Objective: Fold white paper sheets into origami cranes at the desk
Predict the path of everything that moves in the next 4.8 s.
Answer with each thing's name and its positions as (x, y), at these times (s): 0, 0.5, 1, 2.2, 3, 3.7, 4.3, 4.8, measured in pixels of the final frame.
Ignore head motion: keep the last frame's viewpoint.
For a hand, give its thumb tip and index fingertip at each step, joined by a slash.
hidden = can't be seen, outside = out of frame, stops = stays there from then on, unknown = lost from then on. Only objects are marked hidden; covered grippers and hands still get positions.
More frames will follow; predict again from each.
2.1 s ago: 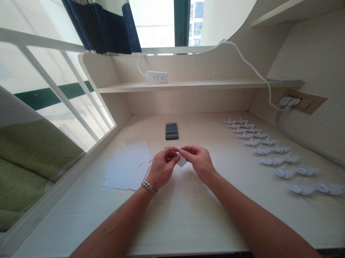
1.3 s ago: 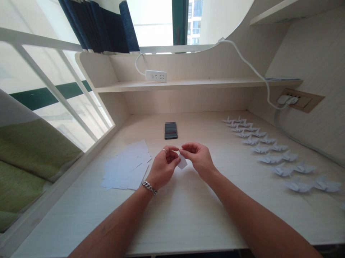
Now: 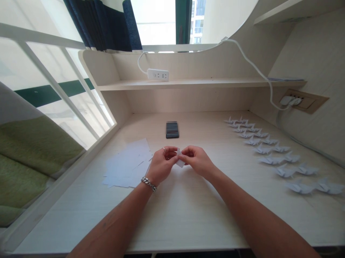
left hand: (182, 157)/(178, 151) (178, 152)/(176, 156) (177, 149)/(174, 154) (178, 151)/(175, 156) (183, 152)/(180, 152) stops
right hand: (178, 156)/(181, 157) (173, 162)/(178, 166) (171, 164)/(176, 168) (172, 162)/(177, 167) (181, 152)/(180, 145) (181, 151)/(179, 146) (180, 151)/(180, 147) (179, 155)/(181, 155)

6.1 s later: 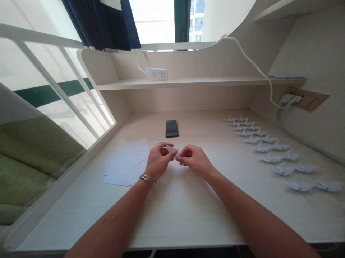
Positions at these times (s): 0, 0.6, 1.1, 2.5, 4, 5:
left hand: (178, 151)/(173, 147) (179, 151)/(170, 144) (182, 155)/(174, 147) (173, 146)/(174, 143) (180, 153)/(172, 150) (179, 151)/(176, 154)
right hand: (176, 158)/(182, 158) (177, 152)/(179, 155) (179, 150)/(180, 156) (180, 153)/(182, 158) (175, 152)/(173, 154) (179, 151)/(179, 157)

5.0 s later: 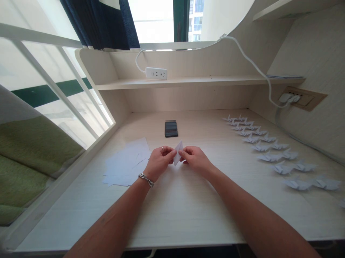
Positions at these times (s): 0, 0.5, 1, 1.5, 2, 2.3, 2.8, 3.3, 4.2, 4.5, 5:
left hand: (179, 151)/(176, 154) (180, 151)/(176, 155) (178, 149)/(175, 153) (177, 148)/(175, 151) (172, 147)/(169, 151) (171, 147)/(168, 150) (171, 147)/(168, 150) (179, 152)/(175, 153) (179, 152)/(177, 147) (180, 153)/(178, 150) (182, 156)/(179, 155)
right hand: (178, 151)/(179, 157) (179, 148)/(179, 157) (177, 150)/(178, 156) (177, 149)/(179, 151) (185, 138)/(182, 140) (173, 127)/(172, 129) (178, 134)/(174, 141) (180, 153)/(182, 151) (181, 152)/(181, 148) (180, 154)/(181, 151) (181, 157)/(180, 155)

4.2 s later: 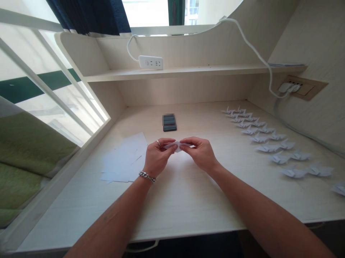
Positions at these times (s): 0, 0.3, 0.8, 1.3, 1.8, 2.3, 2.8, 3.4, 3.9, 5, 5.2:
partly folded white paper crane: (177, 146) (178, 149) (180, 151) (179, 153) stops
left hand: (178, 147)/(175, 142) (179, 148)/(177, 145) (181, 151)/(178, 150) (181, 151)/(179, 149) (181, 150)/(178, 148) (180, 153)/(178, 150) (181, 153)/(179, 152) (181, 150)/(179, 149) (181, 151)/(176, 148) (178, 155)/(178, 149) (179, 154)/(179, 148)

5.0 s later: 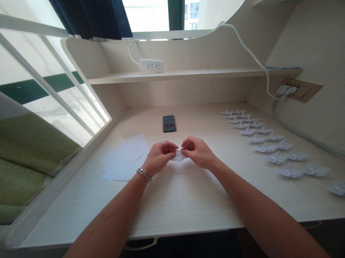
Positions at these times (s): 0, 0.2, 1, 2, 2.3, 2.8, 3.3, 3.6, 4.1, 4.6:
partly folded white paper crane: (179, 156) (179, 155) (179, 154) (179, 148) (178, 151) stops
left hand: (178, 155)/(178, 149) (178, 153)/(179, 148) (176, 153)/(177, 148) (177, 146)/(176, 142) (179, 149)/(178, 147) (180, 151)/(179, 150) (179, 153)/(178, 151) (178, 153)/(179, 152) (178, 151)/(177, 148) (180, 152)/(177, 148)

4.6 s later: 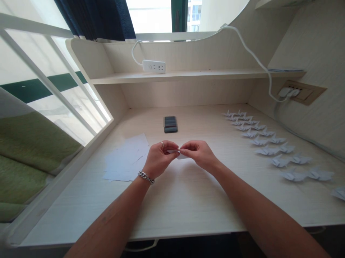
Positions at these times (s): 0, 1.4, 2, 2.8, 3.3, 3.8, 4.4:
partly folded white paper crane: (180, 154) (181, 154) (181, 156) (181, 159) (182, 159) (180, 144) (182, 149)
left hand: (181, 153)/(178, 149) (181, 151)/(175, 147) (181, 152)/(179, 154) (179, 155)/(180, 158) (179, 156)/(180, 159) (179, 148)/(178, 148) (180, 147)/(177, 148)
right hand: (180, 151)/(180, 151) (182, 150)/(180, 147) (182, 152)/(180, 155) (185, 156)/(182, 160) (186, 155)/(181, 157) (183, 145)/(181, 146) (181, 152)/(180, 151)

